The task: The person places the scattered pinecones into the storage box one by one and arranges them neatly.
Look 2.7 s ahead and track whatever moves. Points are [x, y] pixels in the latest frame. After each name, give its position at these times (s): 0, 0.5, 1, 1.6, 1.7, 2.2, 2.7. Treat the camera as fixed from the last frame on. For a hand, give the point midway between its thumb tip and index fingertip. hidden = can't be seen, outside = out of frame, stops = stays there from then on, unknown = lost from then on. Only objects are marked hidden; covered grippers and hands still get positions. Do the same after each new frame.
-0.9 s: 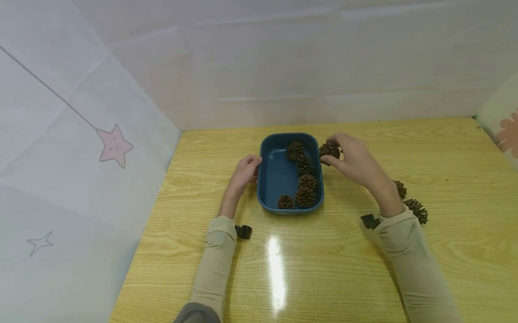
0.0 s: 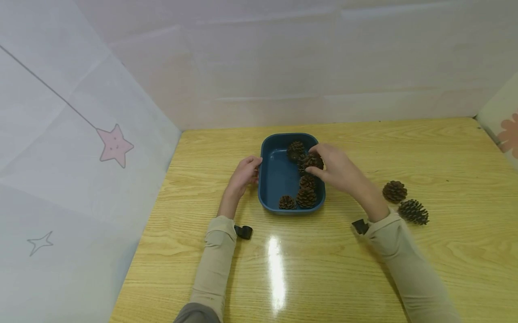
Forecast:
brown pinecone: [312, 162] [307, 166] [301, 171] [294, 177] [293, 178] [290, 182] [288, 185]
right hand: [302, 162] [296, 167] [289, 171] [284, 177] [283, 177] [280, 182] [279, 185]

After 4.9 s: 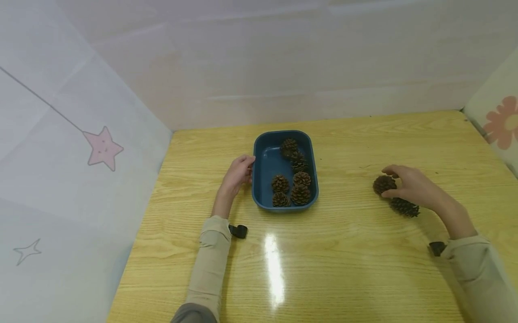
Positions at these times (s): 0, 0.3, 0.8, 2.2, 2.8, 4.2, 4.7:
round brown pinecone: [384, 186] [385, 185] [382, 182] [341, 154] [328, 153] [320, 152] [313, 153]
right hand: [374, 183] [373, 184] [370, 180] [331, 153] [318, 152] [309, 152] [302, 154]

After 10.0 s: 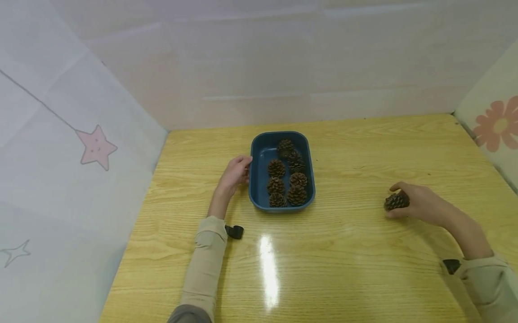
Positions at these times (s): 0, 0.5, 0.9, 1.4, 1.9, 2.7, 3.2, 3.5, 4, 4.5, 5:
dark oval pinecone: [397, 201] [395, 195] [394, 185] [388, 175] [380, 166] [370, 163] [364, 160] [360, 158] [353, 155] [342, 149] [325, 145]
right hand: [379, 202] [379, 194] [379, 183] [376, 173] [369, 166] [358, 163] [353, 160] [350, 159] [342, 154] [332, 148] [316, 143]

